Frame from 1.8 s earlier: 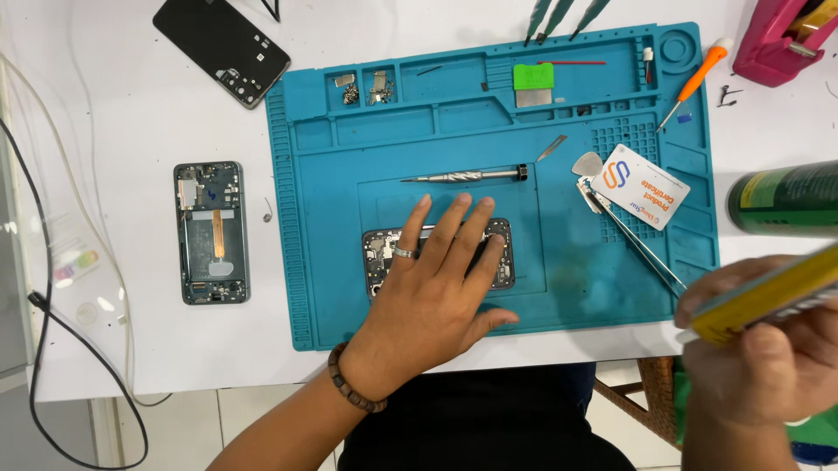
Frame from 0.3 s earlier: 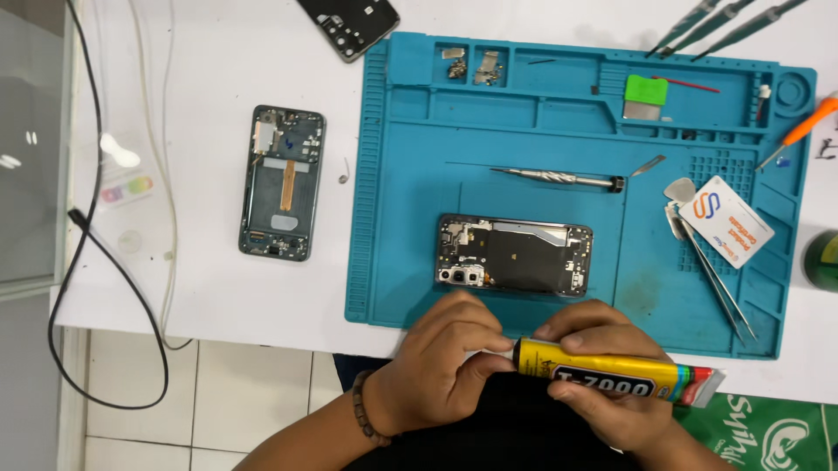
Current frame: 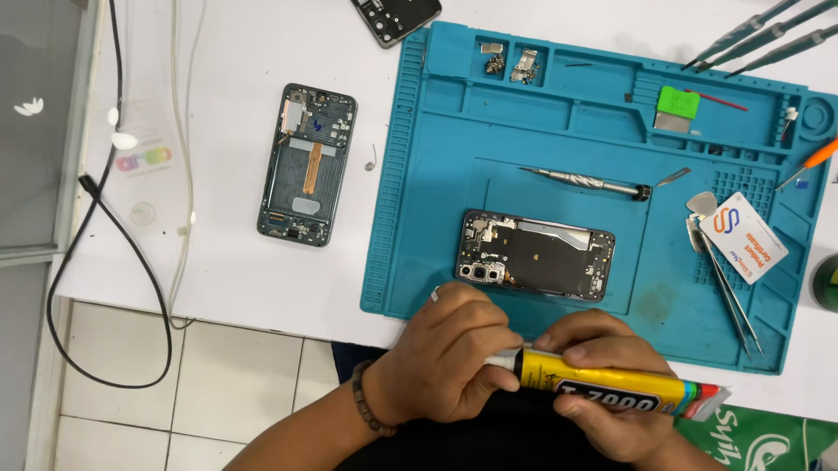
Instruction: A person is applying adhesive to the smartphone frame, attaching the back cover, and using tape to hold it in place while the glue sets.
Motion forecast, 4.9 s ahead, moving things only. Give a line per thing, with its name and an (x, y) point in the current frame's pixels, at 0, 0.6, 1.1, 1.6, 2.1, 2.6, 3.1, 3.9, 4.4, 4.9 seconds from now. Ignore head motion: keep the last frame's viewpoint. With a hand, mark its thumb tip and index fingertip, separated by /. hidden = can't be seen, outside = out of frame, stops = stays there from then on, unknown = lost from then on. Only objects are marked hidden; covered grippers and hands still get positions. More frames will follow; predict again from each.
yellow T-7000 glue tube: (613, 385) (622, 376) (630, 351) (623, 200) (559, 181) (555, 181) (556, 181) (561, 179) (568, 183) (579, 188)
small white glue cap: (501, 360) (497, 356) (494, 341) (445, 326) (451, 314) stops
left hand: (507, 379)/(507, 346) (517, 375)/(499, 359) (486, 329)/(486, 356) (449, 333)/(446, 323) (452, 319)/(445, 314) stops
right hand: (561, 398)/(570, 355) (567, 398)/(567, 351) (580, 369)/(576, 324) (583, 213)/(569, 186) (517, 201)/(515, 178) (514, 199)/(511, 177) (516, 199)/(512, 177) (522, 193)/(517, 172) (529, 196)/(525, 176) (537, 200)/(533, 178)

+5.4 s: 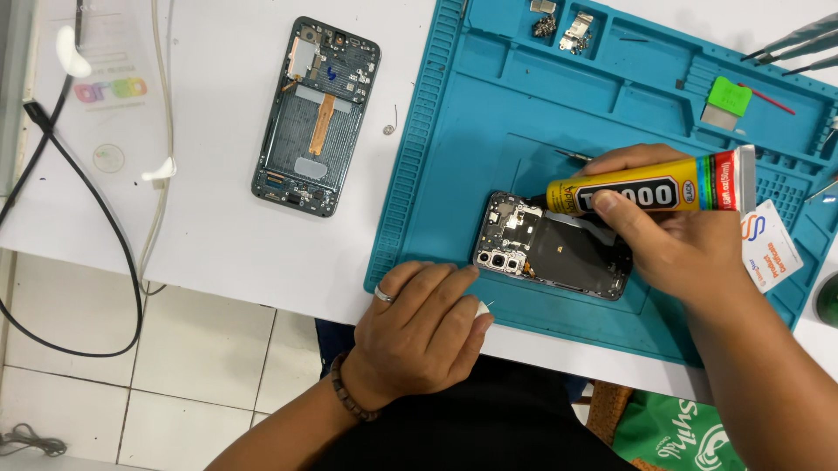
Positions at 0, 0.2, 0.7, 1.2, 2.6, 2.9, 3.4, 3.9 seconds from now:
yellow T-7000 glue tube: (647, 187) (653, 190) (669, 197) (680, 201) (715, 221) (723, 226) (738, 230) (749, 238)
right hand: (599, 194)/(593, 171) (604, 197)/(600, 173) (620, 202)/(614, 180) (630, 205)/(624, 182) (665, 219)/(660, 198) (672, 223)/(669, 202) (687, 226)/(684, 206) (699, 232)/(697, 210)

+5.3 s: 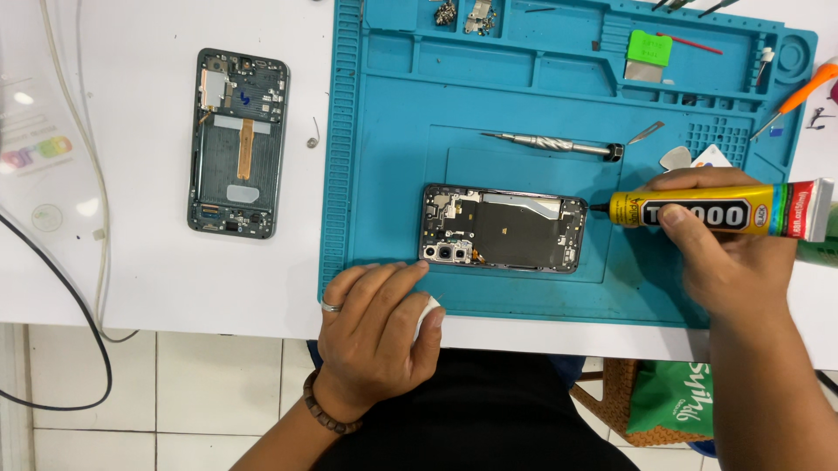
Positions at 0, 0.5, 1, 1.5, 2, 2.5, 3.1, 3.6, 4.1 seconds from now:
yellow T-7000 glue tube: (715, 211) (716, 219) (713, 232) (710, 244) (705, 257) (701, 269) (691, 271) (679, 268) (664, 265)
right hand: (664, 206)/(667, 188) (663, 215)/(663, 197) (662, 226)/(663, 207) (660, 238)/(658, 218) (655, 253)/(652, 233) (650, 268)/(645, 248) (640, 273)/(633, 251) (628, 272)/(620, 249) (614, 270)/(605, 246)

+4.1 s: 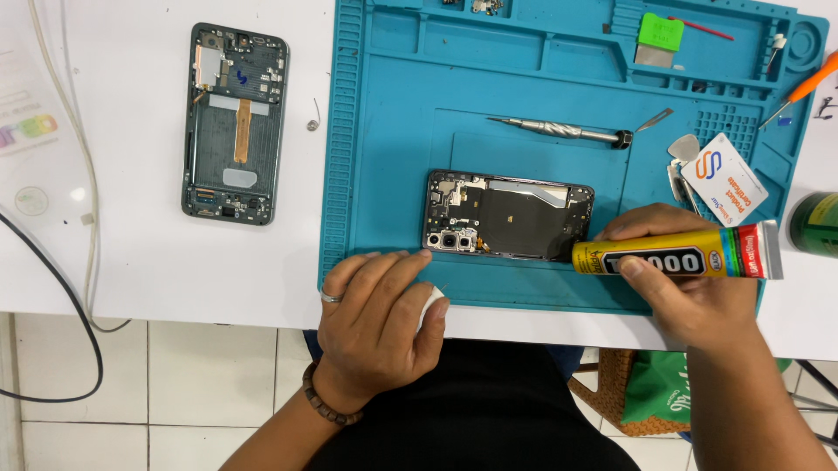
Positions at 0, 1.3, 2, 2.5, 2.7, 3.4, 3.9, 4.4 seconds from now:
yellow T-7000 glue tube: (673, 254) (611, 242) (592, 239) (571, 236) (563, 233) (541, 226) (525, 223) (511, 218)
small white glue cap: (436, 296) (429, 297) (425, 297) (419, 300) (417, 301) (411, 304) stops
left hand: (440, 302)/(430, 291) (435, 302)/(425, 289) (429, 303)/(419, 293) (422, 307)/(412, 298) (419, 309)/(411, 299) (414, 316)/(406, 302) stops
right hand: (622, 258)/(612, 235) (561, 254)/(555, 223) (544, 252)/(538, 224) (525, 250)/(517, 222) (517, 248)/(510, 221) (495, 244)/(486, 216) (480, 244)/(469, 215) (468, 237)/(460, 210)

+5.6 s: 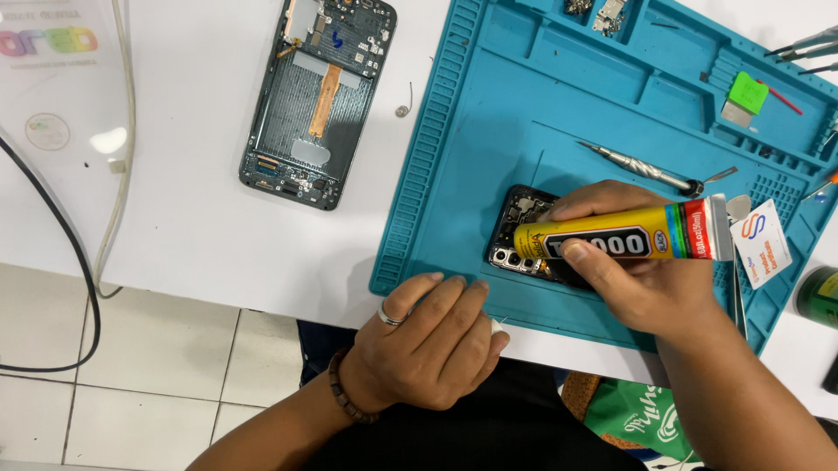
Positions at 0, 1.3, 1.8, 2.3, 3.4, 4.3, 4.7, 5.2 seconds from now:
yellow T-7000 glue tube: (619, 234) (632, 210) (637, 204) (641, 200) (648, 193) (804, 249) (760, 357) (748, 347)
small white glue cap: (496, 327) (497, 326) (497, 326) (497, 325) (498, 324) (505, 326) (616, 365) (665, 362)
left hand: (506, 341)/(483, 323) (507, 340)/(483, 321) (505, 339)/(481, 321) (506, 339)/(481, 320) (507, 338)/(483, 321) (517, 332)/(504, 318) (625, 373)/(624, 358) (677, 373)/(665, 360)
right hand: (565, 242)/(560, 211) (579, 216)/(575, 188) (582, 210)/(581, 180) (585, 203)/(583, 175) (591, 192)/(591, 166) (806, 255)/(776, 209) (743, 377)/(706, 328) (735, 368)/(683, 322)

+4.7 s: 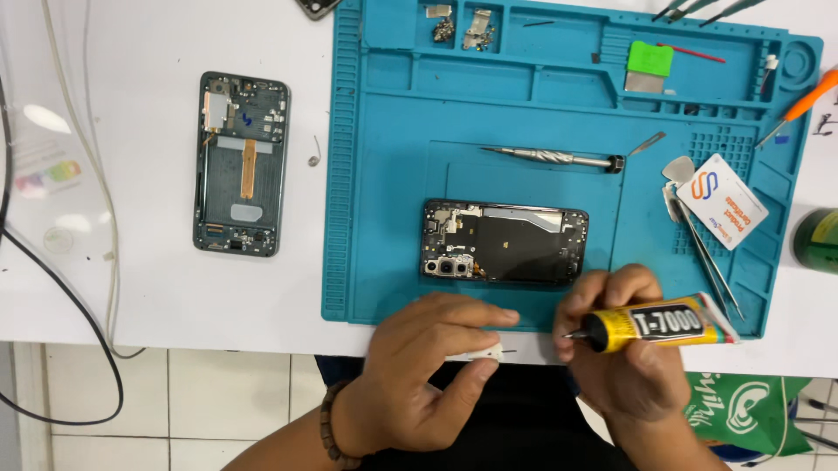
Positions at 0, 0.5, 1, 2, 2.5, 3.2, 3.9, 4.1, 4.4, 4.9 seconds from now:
yellow T-7000 glue tube: (657, 323) (654, 315) (653, 315) (672, 345) (651, 324) (636, 369) (655, 342) (636, 292) (701, 99) (559, 55)
small white glue cap: (482, 353) (533, 343) (533, 346) (517, 351) (506, 351) (517, 371) (519, 369) (529, 377) (563, 187) hidden
left hand: (486, 359)/(494, 346) (539, 352)/(539, 341) (540, 353)/(541, 343) (515, 349)/(514, 357) (509, 356)/(512, 353) (511, 367)/(475, 382) (509, 399)/(500, 370) (530, 391)/(517, 358) (321, 85)/outside outside
right hand: (635, 346)/(613, 303) (634, 339)/(598, 300) (634, 341)/(598, 301) (613, 367)/(599, 322) (609, 355)/(583, 312) (557, 399)/(551, 344) (582, 374)/(560, 321) (595, 329)/(547, 298) (591, 163)/(612, 132) (543, 113)/(604, 72)

